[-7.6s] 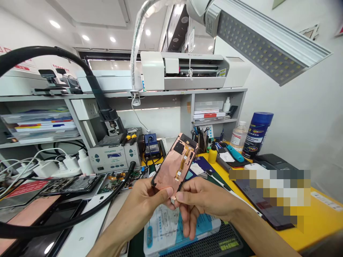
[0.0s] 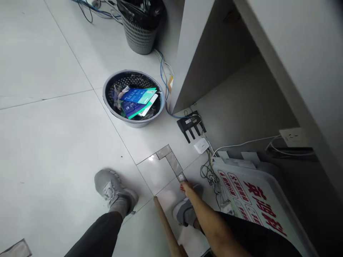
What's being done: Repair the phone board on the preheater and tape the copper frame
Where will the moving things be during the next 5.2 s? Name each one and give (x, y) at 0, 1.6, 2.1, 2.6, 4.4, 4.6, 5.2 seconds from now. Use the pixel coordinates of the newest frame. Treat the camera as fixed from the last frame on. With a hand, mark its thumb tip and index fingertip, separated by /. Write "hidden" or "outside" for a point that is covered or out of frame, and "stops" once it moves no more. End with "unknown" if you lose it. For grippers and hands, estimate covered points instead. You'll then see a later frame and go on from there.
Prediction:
right hand: (180, 179)/(181, 180) (136, 83)/(138, 98) unknown

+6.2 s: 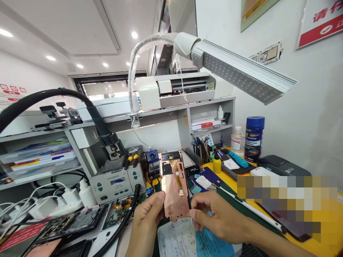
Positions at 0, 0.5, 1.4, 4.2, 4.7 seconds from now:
copper-backed phone frame: (174, 186) (176, 187) (170, 211) (155, 198) (149, 191)
teal rotary glue-removal tool: (238, 159) (238, 159) (238, 159) (260, 167) (215, 219)
left hand: (166, 192)/(173, 197) (168, 194)/(172, 206) (148, 188)/(153, 185) (161, 191)/(156, 179) (155, 191)/(152, 181)
right hand: (190, 213)/(195, 221) (195, 216)/(198, 223) (200, 232)/(204, 238) (247, 157)/(251, 160) (197, 195)/(185, 196)

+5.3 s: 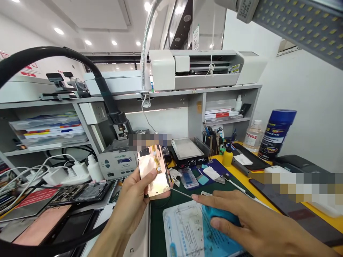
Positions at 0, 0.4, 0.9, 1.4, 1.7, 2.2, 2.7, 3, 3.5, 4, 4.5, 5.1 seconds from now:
copper-backed phone frame: (153, 168) (155, 169) (157, 168) (158, 170) (158, 171) (158, 171) (156, 168) (163, 170) (161, 174) (144, 164) stops
teal rotary glue-removal tool: (222, 218) (222, 217) (222, 217) (222, 215) (222, 214) (222, 215) (222, 213) (228, 206) (230, 197) (229, 215) (229, 217) (230, 219)
left hand: (158, 170)/(157, 161) (161, 172)/(160, 163) (163, 173)/(166, 170) (163, 174)/(165, 178) (163, 175)/(166, 178) (163, 174)/(165, 175) (158, 170)/(162, 166) (172, 174)/(169, 163) (185, 182)/(184, 181) (164, 174)/(168, 179) (166, 175)/(168, 182) (168, 178)/(171, 185)
right hand: (216, 225)/(197, 196) (217, 223)/(199, 196) (216, 222)/(199, 194) (215, 219)/(197, 192) (216, 219)/(198, 192) (215, 219)/(197, 191) (217, 219)/(200, 185) (207, 201)/(200, 171) (216, 186)/(205, 163) (223, 215)/(200, 191) (223, 219)/(200, 195) (226, 223)/(201, 196)

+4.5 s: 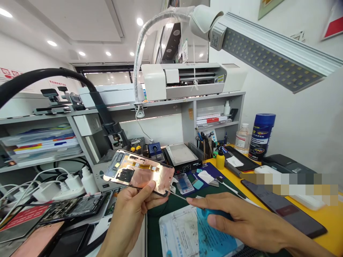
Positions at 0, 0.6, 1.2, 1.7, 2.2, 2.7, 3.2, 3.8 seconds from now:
copper-backed phone frame: (139, 173) (140, 174) (137, 175) (138, 173) (138, 172) (146, 175) (176, 186) (185, 179)
teal rotary glue-removal tool: (219, 218) (220, 219) (222, 223) (224, 223) (227, 219) (229, 215) (229, 204) (233, 195)
left hand: (160, 182)/(163, 188) (161, 184)/(165, 191) (159, 182)/(165, 185) (155, 180)/(163, 189) (157, 180)/(163, 187) (164, 184)/(172, 186) (187, 196)/(192, 192) (161, 179)/(161, 179)

